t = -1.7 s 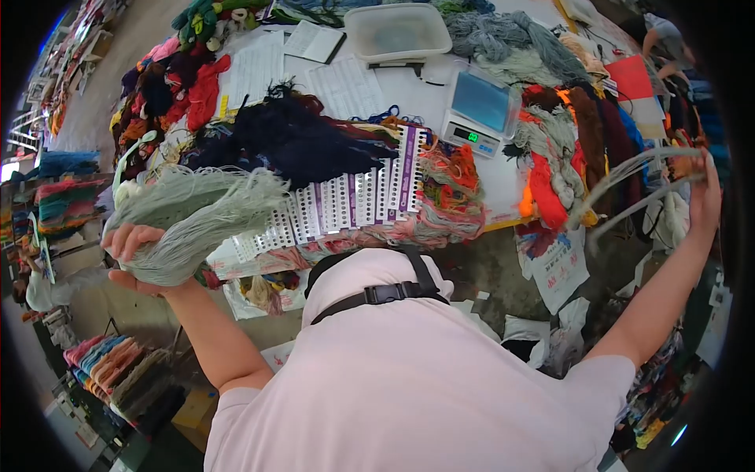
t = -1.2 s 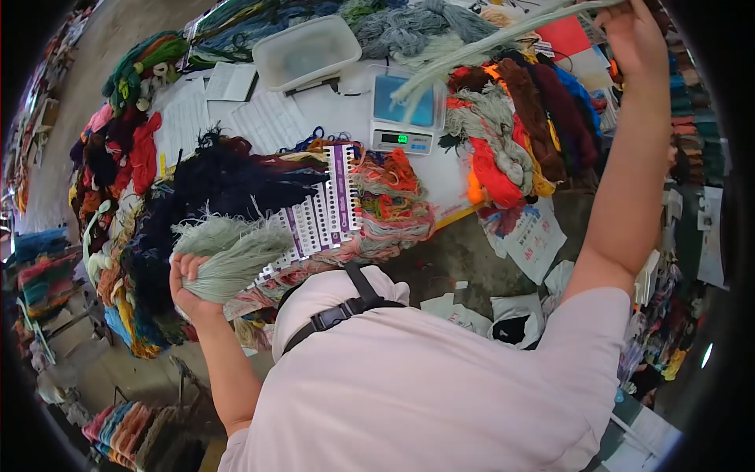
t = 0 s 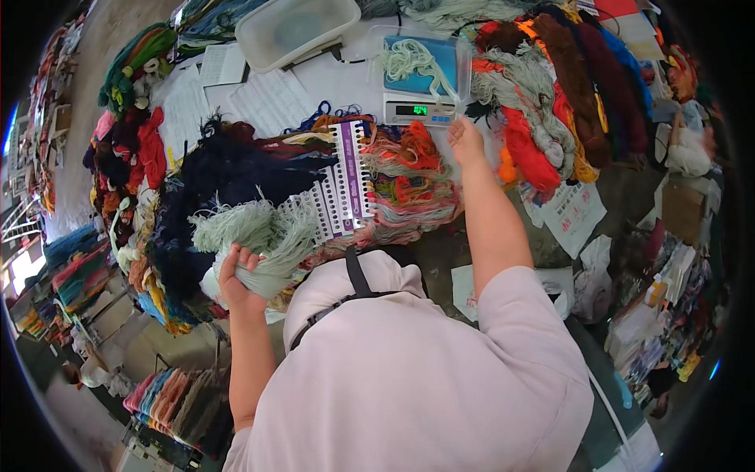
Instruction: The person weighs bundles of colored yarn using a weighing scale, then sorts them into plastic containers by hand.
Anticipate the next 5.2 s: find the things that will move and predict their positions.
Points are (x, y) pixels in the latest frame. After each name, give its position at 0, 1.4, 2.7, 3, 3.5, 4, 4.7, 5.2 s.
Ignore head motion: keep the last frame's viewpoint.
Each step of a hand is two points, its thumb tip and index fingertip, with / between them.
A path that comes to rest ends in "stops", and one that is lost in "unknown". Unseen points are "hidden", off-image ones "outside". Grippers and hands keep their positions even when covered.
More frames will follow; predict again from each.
large pale green yarn hank: (260, 245) (232, 263) (185, 332) (179, 321) (157, 323) (215, 270) (253, 254) (261, 247)
thin bunch of pale green yarn: (419, 67) (283, 177) (275, 266) (495, 137) (563, 119) (501, 1) (434, 65) (434, 65)
left hand: (233, 252)/(236, 248) (250, 258)/(267, 241) (192, 366)/(186, 342) (136, 345)/(124, 326) (129, 348)/(119, 335) (209, 271)/(212, 273) (254, 251)/(258, 252) (249, 247)/(252, 250)
right hand: (461, 116)/(458, 117) (252, 267)/(251, 257) (277, 298)/(256, 293) (619, 123)/(606, 112) (657, 87)/(643, 73) unknown

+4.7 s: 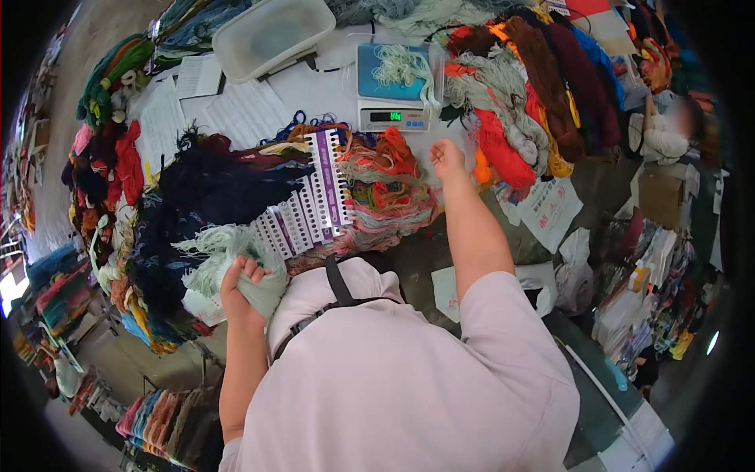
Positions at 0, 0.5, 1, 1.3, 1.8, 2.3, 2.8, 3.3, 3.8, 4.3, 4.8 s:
large pale green yarn hank: (236, 265) (243, 259) (242, 256) (239, 254) (194, 297) (162, 360) (154, 389) (167, 390) (191, 314) stops
thin bunch of pale green yarn: (409, 71) (409, 71) (410, 71) (407, 70) (249, 227) (180, 348) (164, 380) (303, 212) (214, 263) (211, 265) (211, 273)
left hand: (236, 263)/(241, 263) (231, 259)/(235, 262) (231, 256)/(235, 258) (232, 255)/(235, 255) (210, 287)/(212, 270) (173, 362)/(166, 348) (166, 402)/(162, 391) (169, 416)/(159, 405) (194, 289)/(197, 286) (192, 291)/(197, 294) (191, 287)/(196, 287)
right hand: (441, 140)/(439, 139) (434, 122)/(441, 117) (429, 116)/(438, 110) (433, 114)/(436, 111) (231, 289)/(226, 276) (184, 361)/(185, 355) (176, 398)/(176, 393) (270, 177)/(268, 170) (193, 286)/(196, 283) stops

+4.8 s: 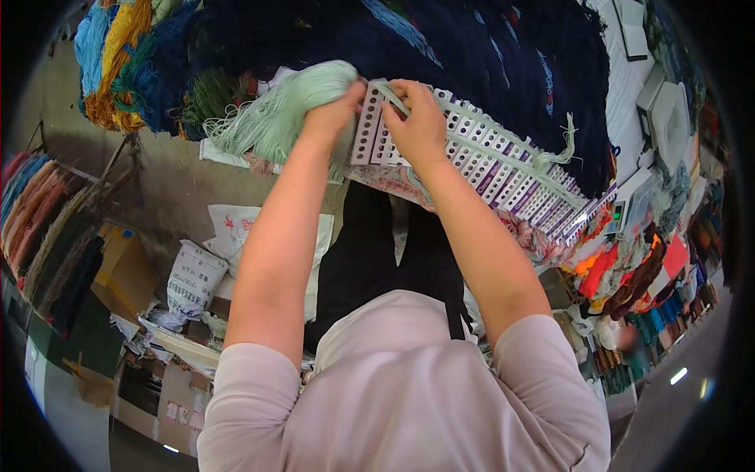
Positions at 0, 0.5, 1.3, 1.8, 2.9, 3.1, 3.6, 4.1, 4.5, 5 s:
large pale green yarn hank: (295, 109) (290, 109) (297, 104) (314, 97) (112, 156) (163, 345) hidden hidden hidden (638, 443)
thin bunch of pale green yarn: (501, 153) (490, 139) (487, 137) (486, 137) (228, 55) (233, 35) stops
white perforated card: (370, 127) (369, 124) (371, 123) (367, 138) (372, 118) (409, 194) hidden hidden hidden hidden
left hand: (365, 79)/(365, 89) (297, 77)/(311, 69) (309, 84)/(325, 76) (381, 105)/(371, 90) (81, 114)/(82, 99) (117, 332)/(139, 283) unknown
right hand: (392, 102)/(393, 90) (404, 94)/(404, 85) (402, 101)/(403, 78) (387, 98)/(382, 83) (388, 95)/(393, 78) (398, 227)/(405, 183) outside outside/(614, 470) (622, 454)/(623, 449) (629, 424)/(627, 420)

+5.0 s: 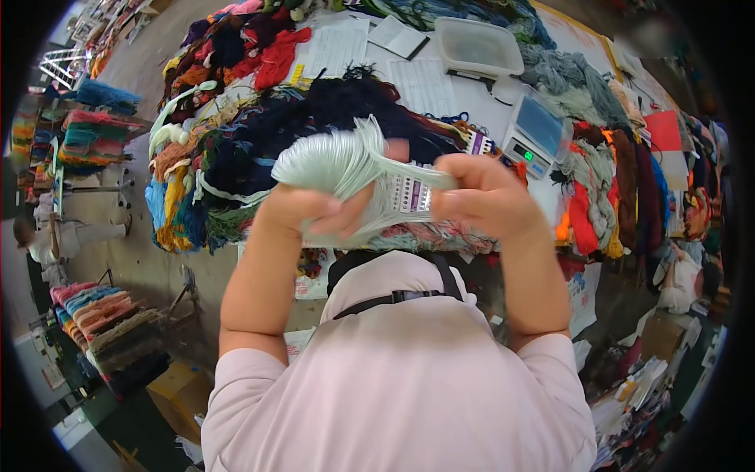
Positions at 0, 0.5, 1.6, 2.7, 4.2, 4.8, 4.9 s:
large pale green yarn hank: (328, 165) (288, 196) (283, 181) (399, 155) (437, 145) (406, 148) (394, 154)
thin bunch of pale green yarn: (413, 172) (502, 194) (582, 230) (576, 102) (536, 128) (471, 133) (443, 152)
left hand: (335, 214)/(388, 150) (239, 146)/(242, 157) (241, 170)/(240, 172) (374, 141)/(377, 142) (408, 131)/(413, 127) (422, 143)/(429, 126) (412, 149)/(417, 129)
right hand: (439, 199)/(440, 201) (588, 190)/(585, 196) (654, 251)/(656, 260) (622, 101)/(622, 98) (546, 161)/(548, 163) (441, 159)/(438, 154) (435, 166)/(434, 164)

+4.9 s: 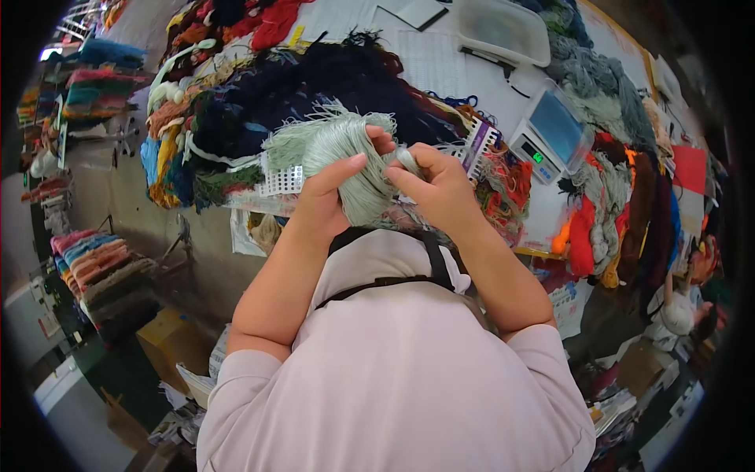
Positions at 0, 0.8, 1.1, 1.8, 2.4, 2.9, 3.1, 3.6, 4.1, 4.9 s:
large pale green yarn hank: (340, 159) (301, 188) (296, 180) (295, 152) (293, 159) (266, 163) (283, 163) (281, 168) (264, 165) (273, 162)
thin bunch of pale green yarn: (407, 158) (440, 156) (388, 176) (405, 153) (419, 134) (544, 171) (556, 180) (519, 185) (529, 223) (653, 210)
left hand: (360, 156)/(376, 128) (295, 169)/(328, 129) (288, 165)/(327, 116) (335, 173)/(341, 110) (282, 196)/(331, 171) (212, 122)/(213, 136) (246, 122)/(245, 135) (257, 133)/(259, 144) (222, 133)/(221, 142) (237, 149)/(237, 155)
right hand: (392, 176)/(395, 171) (476, 97)/(454, 97) (363, 164)/(373, 150) (360, 176)/(358, 173) (483, 128)/(469, 130) (656, 198)/(651, 204) (663, 208)/(658, 213) (620, 198)/(613, 205) (629, 234)/(627, 238) (718, 225)/(714, 219)

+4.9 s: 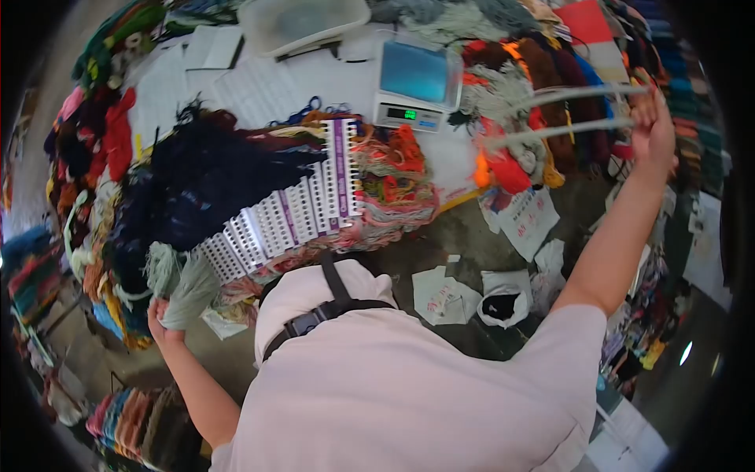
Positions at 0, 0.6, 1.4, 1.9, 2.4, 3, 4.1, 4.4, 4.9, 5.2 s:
large pale green yarn hank: (183, 286) (175, 297) (228, 240) (225, 241) (184, 298) (167, 329) (158, 312) (171, 326) (156, 312) (183, 306)
thin bunch of pale green yarn: (560, 112) (433, 48) (409, 80) (409, 77) (370, 102) (214, 302) (183, 288) (235, 216) (424, 130) (267, 238)
left hand: (151, 297)/(155, 302) (127, 339)/(124, 327) (177, 243)/(185, 232) (177, 254)/(183, 242) (171, 294)/(170, 277) (165, 329)/(161, 264) (182, 315)/(167, 262) (176, 354)/(193, 335) (103, 314)/(109, 322) (158, 294)/(170, 254)
right hand: (656, 92)/(647, 86) (496, 21)/(496, 21) (433, 117)/(440, 114) (428, 113)/(434, 111) (303, 126)/(309, 128) (205, 314)/(194, 298) (192, 291)/(200, 292) (280, 147)/(269, 166) (552, 85)/(545, 88) (315, 179)/(297, 168)

